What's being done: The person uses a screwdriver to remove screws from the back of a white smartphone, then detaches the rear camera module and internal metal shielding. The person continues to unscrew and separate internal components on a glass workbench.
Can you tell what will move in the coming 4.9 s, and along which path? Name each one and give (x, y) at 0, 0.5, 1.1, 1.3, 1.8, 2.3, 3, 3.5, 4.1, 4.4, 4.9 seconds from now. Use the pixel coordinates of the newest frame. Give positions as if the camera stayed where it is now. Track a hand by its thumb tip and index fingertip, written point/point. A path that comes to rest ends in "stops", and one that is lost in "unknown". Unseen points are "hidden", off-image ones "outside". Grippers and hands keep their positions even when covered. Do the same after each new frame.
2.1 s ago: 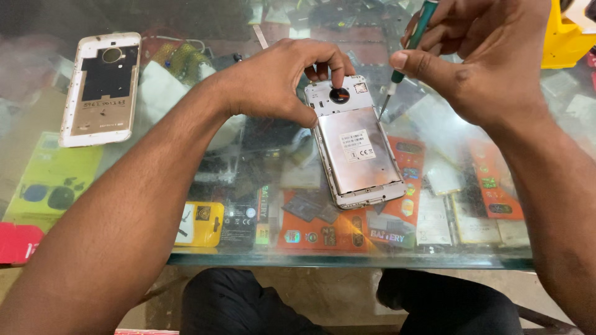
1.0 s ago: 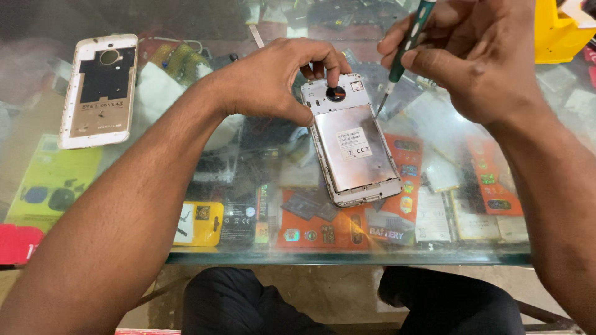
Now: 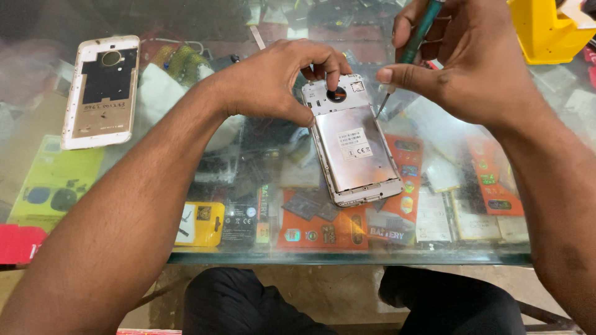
green precision screwdriver with white collar: (411, 51) (417, 66) (428, 96) (429, 74) (449, 85) (478, 88) (577, 125) (524, 63) outside outside outside
opened white smartphone body: (350, 140) (351, 144) (354, 151) (354, 145) (359, 149) (367, 146) (380, 152) (374, 144) (425, 132) (428, 115) (425, 113)
left hand: (325, 130)/(341, 92) (324, 138)/(339, 102) (333, 161)/(348, 130) (337, 146)/(356, 111) (346, 156)/(364, 124) (377, 150)/(398, 115) (420, 170)/(442, 135) (398, 139)/(425, 97) (588, 108)/outside (582, 55)/outside outside
right hand: (383, 76)/(414, 17) (399, 78)/(424, 25) (421, 104)/(424, 56) (401, 88)/(424, 47) (446, 96)/(455, 68) (444, 120)/(434, 104) (545, 109)/(543, 91) (540, 51)/(549, 16) outside outside outside

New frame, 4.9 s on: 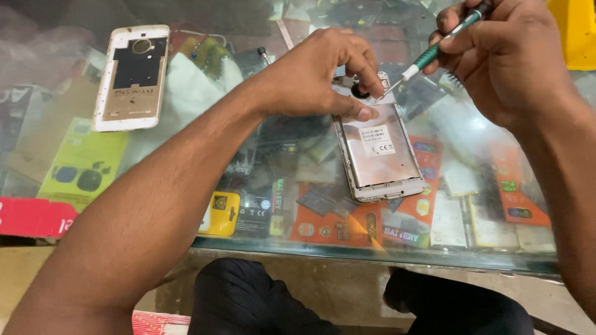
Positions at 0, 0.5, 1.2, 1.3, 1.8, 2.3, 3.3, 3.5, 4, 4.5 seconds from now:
green precision screwdriver with white collar: (434, 51) (373, 71) (300, 94) (301, 105) (233, 134) (242, 173) (184, 169) (171, 173) (56, 218) outside
opened white smartphone body: (374, 137) (374, 137) (374, 137) (374, 137) (374, 137) (374, 137) (374, 137) (94, 273) (28, 301) (10, 305)
white phone back cover: (132, 78) (132, 78) (143, 94) (151, 112) (181, 156) (135, 163) stops
left hand: (372, 123)/(385, 99) (240, 173)/(238, 157) (62, 186)/(62, 183) (66, 220)/(68, 215) outside outside (96, 217)/(106, 201) (131, 208)/(137, 192) (60, 239)/(67, 222) outside

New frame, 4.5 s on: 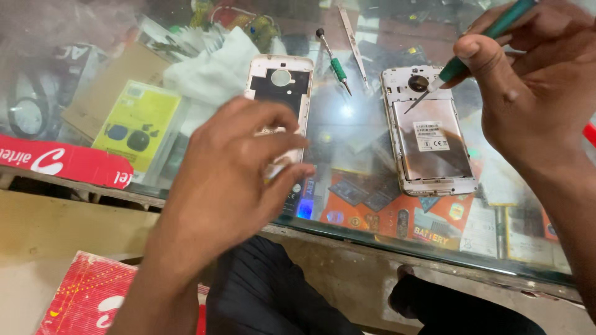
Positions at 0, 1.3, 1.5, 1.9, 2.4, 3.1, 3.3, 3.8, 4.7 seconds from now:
green precision screwdriver with white collar: (468, 56) (331, 98) (300, 96) (240, 113) (144, 122) (83, 120) (40, 129) (41, 124) (79, 118)
opened white smartphone body: (428, 130) (331, 166) (314, 164) (282, 177) (236, 182) (192, 182) (188, 185) (172, 185) (163, 180)
left hand: (317, 154)/(314, 131) (314, 130)/(320, 107) (297, 129)/(300, 105) (260, 140)/(264, 115) (212, 143)/(209, 118) (161, 141)/(158, 123) (154, 142)/(157, 121) (135, 141)/(138, 123) (127, 144)/(135, 121)
right hand: (475, 50)/(478, 56) (340, 110)/(361, 57) (320, 117)/(333, 63) (258, 127)/(248, 69) (168, 141)/(119, 81) (99, 150)/(63, 44) (88, 151)/outside (77, 141)/outside (94, 135)/(63, 89)

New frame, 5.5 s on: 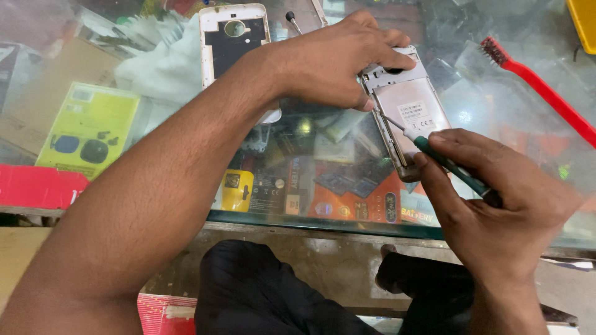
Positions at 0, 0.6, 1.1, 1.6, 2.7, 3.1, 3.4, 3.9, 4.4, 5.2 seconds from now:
green precision screwdriver with white collar: (442, 157) (434, 151) (441, 145) (455, 141) (548, 197) (528, 226) (491, 215) (463, 213) (409, 191) (456, 106)
opened white smartphone body: (408, 112) (415, 111) (419, 108) (427, 104) (442, 108) (429, 115) (404, 112) (384, 111) (353, 99) (320, 93)
left hand: (361, 107)/(417, 58) (371, 105)/(423, 56) (376, 105)/(425, 54) (383, 105)/(431, 50) (402, 123)/(435, 53) (399, 153)/(421, 66) (373, 150)/(394, 62) (351, 146)/(378, 75) (337, 160)/(351, 69) (304, 145)/(334, 73)
right hand: (426, 160)/(444, 145) (421, 154)/(433, 143) (440, 152)/(437, 136) (454, 153)/(453, 131) (526, 195)/(547, 190) (501, 214)/(521, 216) (473, 206)/(490, 211) (438, 193)/(450, 194) (389, 184)/(398, 179) (439, 111)/(522, 77)

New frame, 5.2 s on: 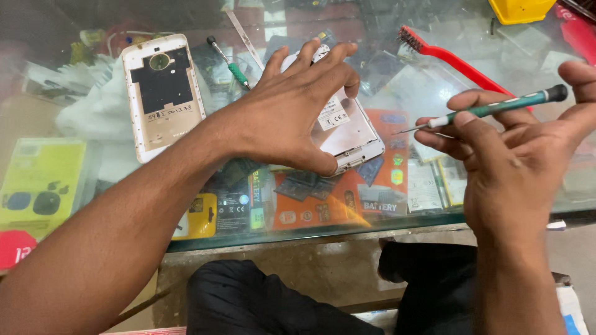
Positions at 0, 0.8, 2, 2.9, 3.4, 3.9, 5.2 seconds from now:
green precision screwdriver with white collar: (484, 111) (423, 112) (380, 18) (387, 60) (392, 62) (400, 61) (372, 87)
opened white smartphone body: (334, 116) (327, 119) (325, 102) (334, 116) (335, 117) (339, 117) (324, 135)
left hand: (326, 170)/(345, 94) (332, 149)/(341, 70) (332, 142)/(335, 37) (340, 153)/(343, 57) (343, 155)/(344, 59) (346, 156)/(348, 59) (332, 175)/(332, 82)
right hand: (468, 119)/(550, 73) (403, 117)/(450, 86) (367, 23)/outside (387, 78)/(422, 15) (383, 79)/(415, 28) (385, 79)/(422, 45) (367, 120)/(387, 54)

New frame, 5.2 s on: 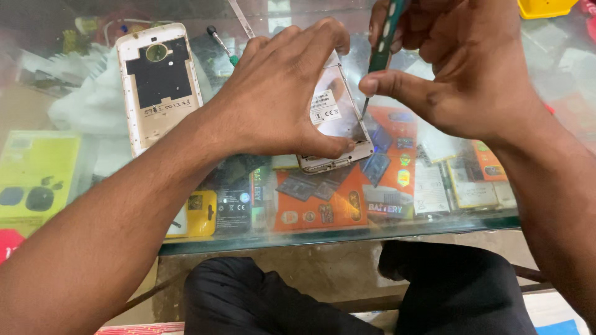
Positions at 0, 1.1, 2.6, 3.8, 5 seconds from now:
green precision screwdriver with white collar: (382, 50) (357, 55) (346, 62) (341, 58) (396, 1)
opened white smartphone body: (329, 108) (317, 114) (302, 118) (297, 116) (312, 80)
left hand: (336, 151)/(339, 51) (325, 156)/(323, 46) (308, 162)/(311, 59) (303, 158)/(305, 55) (295, 43)/(294, 33)
right hand: (375, 89)/(399, 10) (351, 101)/(361, 23) (352, 75)/(353, 24) (348, 70)/(348, 21) (414, 7)/outside

